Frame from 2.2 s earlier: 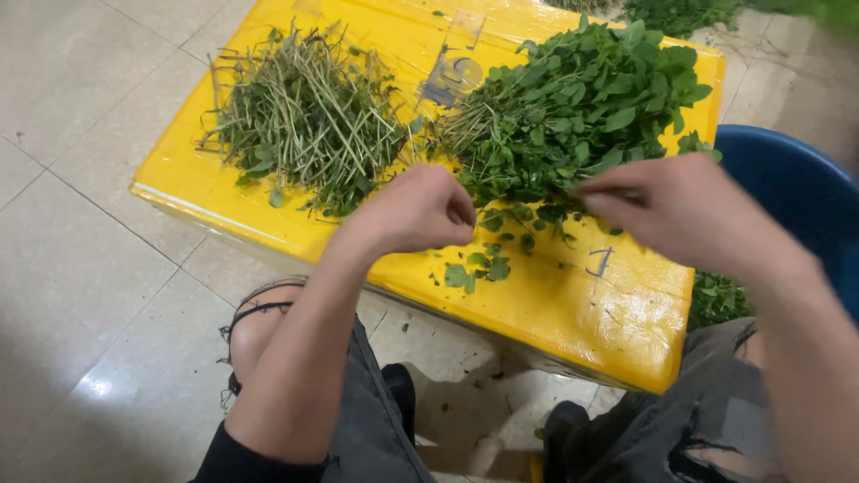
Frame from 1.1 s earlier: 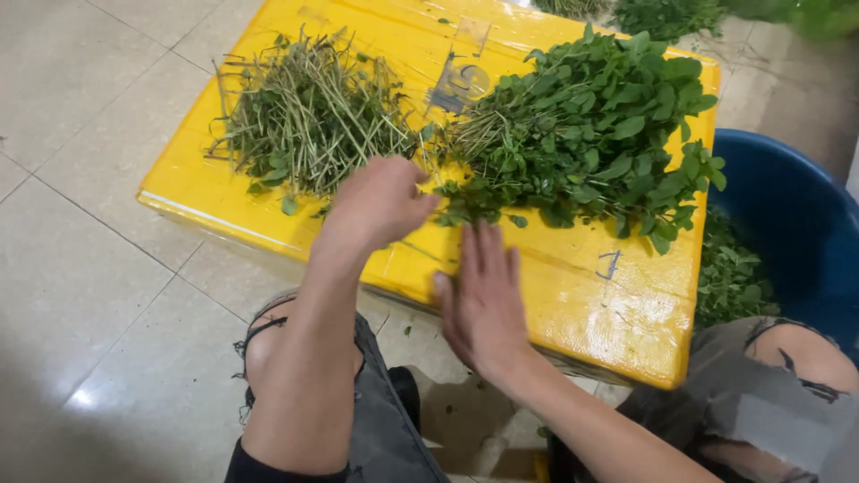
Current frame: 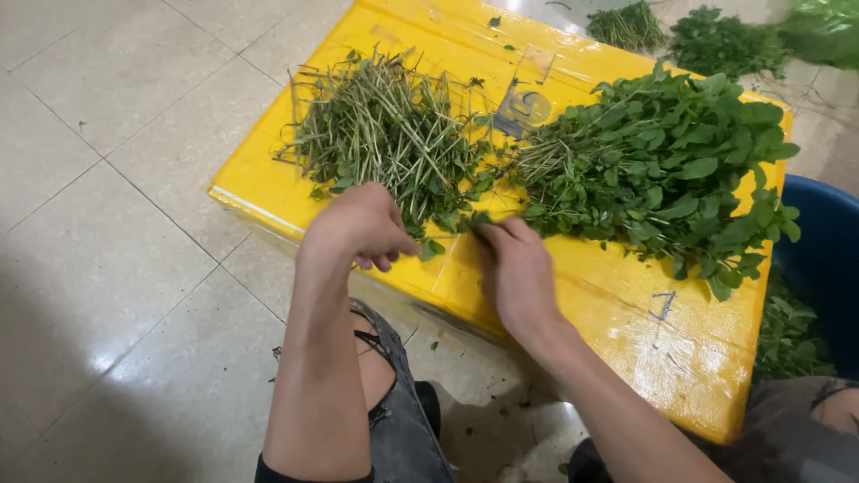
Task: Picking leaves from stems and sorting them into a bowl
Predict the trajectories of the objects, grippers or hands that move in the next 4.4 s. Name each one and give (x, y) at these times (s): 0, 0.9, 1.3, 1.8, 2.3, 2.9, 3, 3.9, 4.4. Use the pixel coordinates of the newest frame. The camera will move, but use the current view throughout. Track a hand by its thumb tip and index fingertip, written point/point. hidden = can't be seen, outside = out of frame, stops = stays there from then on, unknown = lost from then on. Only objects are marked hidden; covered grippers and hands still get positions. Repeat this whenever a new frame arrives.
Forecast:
bunch of leafy herbs: (655, 164) (706, 181) (797, 201) (741, 215) (715, 167) (830, 169) stops
leafy herb sprig: hidden hidden hidden hidden hidden (679, 189) (689, 191) (710, 167) (670, 207)
left hand: (405, 253)/(397, 250) (561, 191)/(547, 150) (648, 177)/(597, 141) (614, 171)/(561, 155) (625, 261)/(636, 233) (574, 111)/(563, 108) (566, 103)/(564, 119) (589, 94)/(568, 92) (662, 136)/(639, 131)
right hand: (483, 249)/(475, 230) (664, 271)/(635, 259) (769, 289)/(727, 263) (718, 256)/(680, 229) (668, 278)/(668, 266) (707, 223)/(689, 183) (711, 216)/(688, 176) (720, 179)/(710, 172) (678, 204)/(657, 203)

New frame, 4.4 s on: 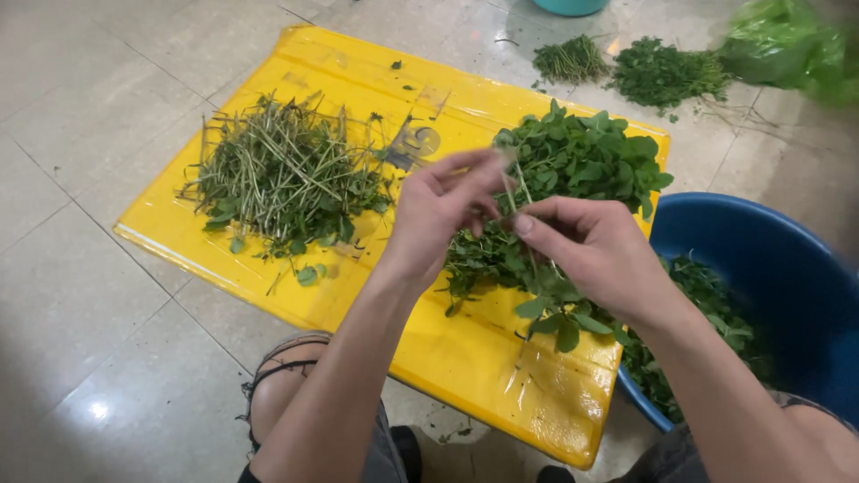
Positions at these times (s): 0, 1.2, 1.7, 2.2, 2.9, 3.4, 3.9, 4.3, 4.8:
leafy herb sprig: (523, 228) (527, 198) hidden hidden hidden hidden hidden hidden hidden
leafy herb sprig: (493, 227) (493, 227) (493, 227) (511, 228) (526, 243) (529, 274) (516, 243) (522, 246) (490, 215)
left hand: (501, 164)/(497, 159) (503, 176)/(497, 164) (365, 161)/(333, 139) (516, 196)/(514, 205) (521, 202)/(528, 212) (545, 243)/(540, 263) (523, 210)/(511, 208) (526, 210)/(511, 202) (508, 183)/(485, 181)
right hand: (525, 226)/(514, 225) (545, 239)/(533, 228) (587, 230)/(569, 230) (537, 253)/(535, 255) (567, 211)/(546, 216) (565, 218)/(554, 211) (584, 189)/(564, 209) (528, 244)/(522, 245) (538, 245)/(520, 252)

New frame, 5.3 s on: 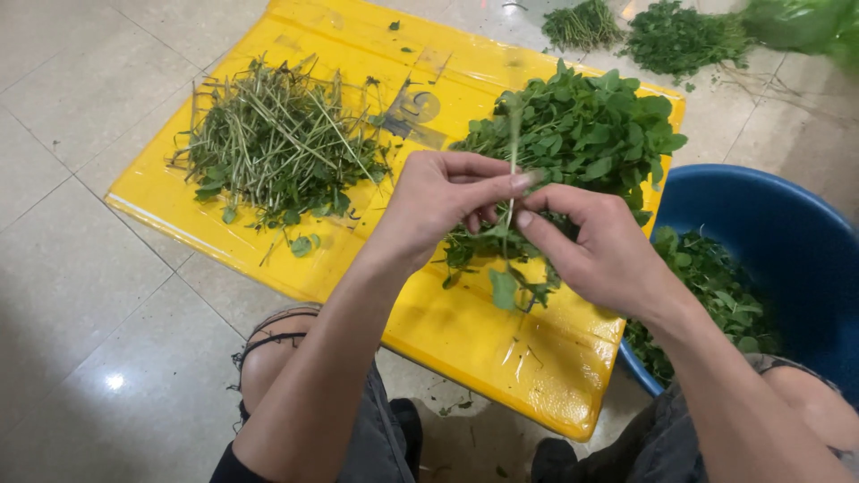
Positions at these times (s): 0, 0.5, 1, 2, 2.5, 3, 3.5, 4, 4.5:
leafy herb sprig: (511, 201) (506, 155) (499, 145) (419, 103) (457, 120) hidden hidden hidden hidden
leafy herb sprig: hidden hidden hidden hidden hidden hidden (526, 186) (500, 184) (515, 172)
handful of picked leaves: hidden hidden (566, 217) (582, 187) hidden hidden hidden hidden (569, 260)
left hand: (520, 184)/(508, 173) (524, 172)/(501, 167) (518, 155)/(501, 146) (466, 121)/(451, 124) (523, 142)/(508, 136) (364, 158)/(324, 154) (430, 142)/(432, 141) (493, 140)/(501, 150) (514, 182)/(511, 180)
right hand: (528, 223)/(518, 229) (540, 207)/(520, 225) (562, 176)/(543, 189) (591, 159)/(570, 167) (559, 186)/(554, 183) (571, 260)/(584, 261) (545, 223)/(542, 225) (529, 224)/(520, 239) (550, 201)/(532, 205)

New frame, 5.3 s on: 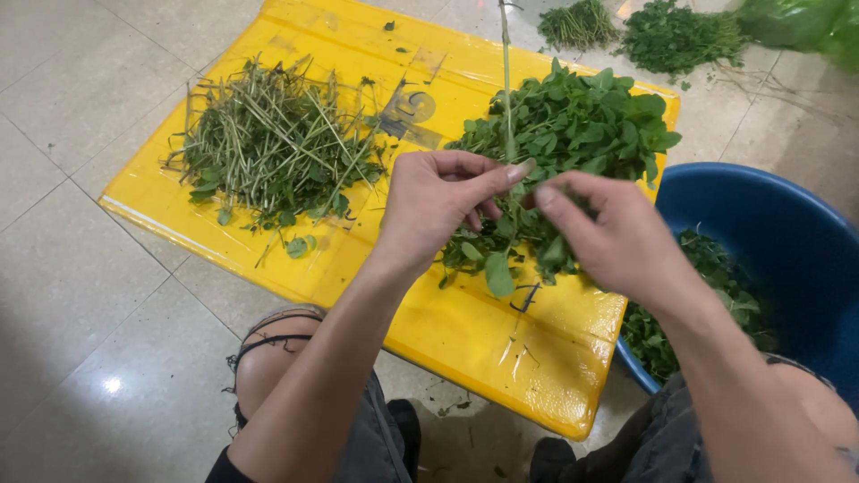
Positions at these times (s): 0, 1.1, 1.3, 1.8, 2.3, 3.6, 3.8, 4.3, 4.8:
leafy herb sprig: (510, 154) (363, 65) (274, 112) hidden hidden hidden hidden hidden hidden
leafy herb sprig: hidden hidden hidden (539, 171) (534, 175) (534, 191) (517, 179) (503, 193) (524, 206)
handful of picked leaves: (553, 248) (586, 233) (571, 224) (598, 232) (590, 229) (579, 225) (598, 205) (616, 155) (584, 193)
left hand: (516, 177)/(500, 175) (403, 100)/(404, 97) (291, 156)/(282, 150) (393, 134)/(387, 128) (519, 195)/(518, 179) (524, 185)/(519, 174) (518, 176)/(513, 180) (506, 172)/(503, 185) (523, 205)/(525, 202)
right hand: (547, 202)/(531, 212) (594, 165)/(577, 195) (551, 232)/(557, 223) (560, 195)/(571, 198) (550, 195)/(556, 192) (544, 193)/(542, 191) (583, 160)/(577, 155) (588, 108)/(581, 100) (547, 151)/(546, 140)

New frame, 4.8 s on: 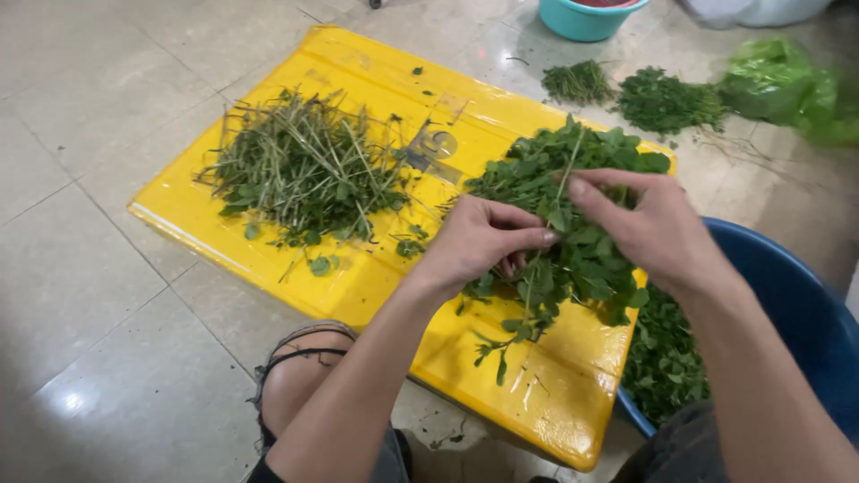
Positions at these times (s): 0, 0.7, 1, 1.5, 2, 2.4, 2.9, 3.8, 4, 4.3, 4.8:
leafy herb sprig: (548, 241) (538, 234) (540, 231) (534, 210) (536, 210) (501, 174) (466, 145) hidden hidden hidden hidden
leafy herb sprig: hidden hidden hidden hidden hidden hidden (507, 253) (507, 253) (499, 252) (546, 230) (649, 222)
handful of picked leaves: (604, 235) (620, 262) (592, 256) (600, 254) (583, 259) (596, 271) (607, 262) (560, 262) (565, 263) (585, 260) (619, 252)
left hand: (547, 240)/(548, 237) (540, 220)/(540, 220) (542, 215)/(541, 210) (547, 209)/(525, 201) (548, 204)/(531, 195) (501, 168)/(493, 162) (472, 144)/(462, 139) (378, 198)/(353, 202) (478, 249)/(458, 259) (491, 222)/(485, 225) (562, 252)/(562, 249)
right hand: (573, 194)/(571, 184) (604, 215)/(599, 244) (554, 249)/(544, 243) (579, 220)/(563, 238) (567, 234)/(547, 232) (567, 260)/(556, 247) (610, 220)/(590, 222) (540, 246)/(543, 251) (533, 252)/(547, 252) (563, 236)/(555, 246) (578, 225)/(565, 205)

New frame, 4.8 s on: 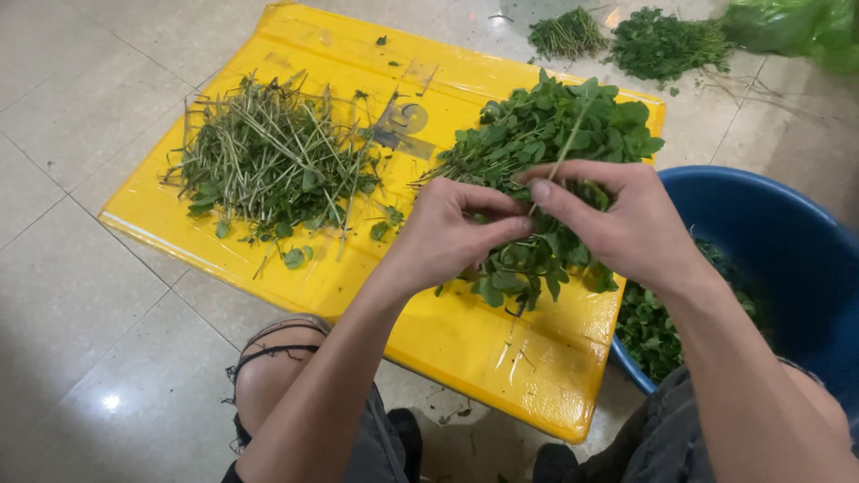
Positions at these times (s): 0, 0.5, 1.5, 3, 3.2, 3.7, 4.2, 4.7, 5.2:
leafy herb sprig: (537, 201) (458, 187) (397, 125) hidden hidden hidden hidden hidden hidden
leafy herb sprig: hidden hidden hidden (502, 276) (492, 280) (479, 277) (475, 188) (449, 212) (502, 253)
handful of picked leaves: (584, 221) (604, 222) (580, 229) (530, 248) hidden hidden hidden hidden hidden
left hand: (524, 227)/(525, 224) (467, 159)/(469, 162) (420, 128)/(418, 125) (356, 179)/(337, 179) (382, 174)/(363, 177) (385, 145)/(392, 161) (407, 121)/(411, 136) (446, 147)/(446, 152) (486, 178)/(490, 174)
right hand: (538, 197)/(524, 176) (579, 179)/(570, 202) (560, 189)/(540, 214) (506, 249)/(506, 255) (491, 285)/(503, 285) (475, 283)/(481, 283) (498, 229)/(507, 240) (524, 199)/(513, 180) (516, 216)/(511, 225)

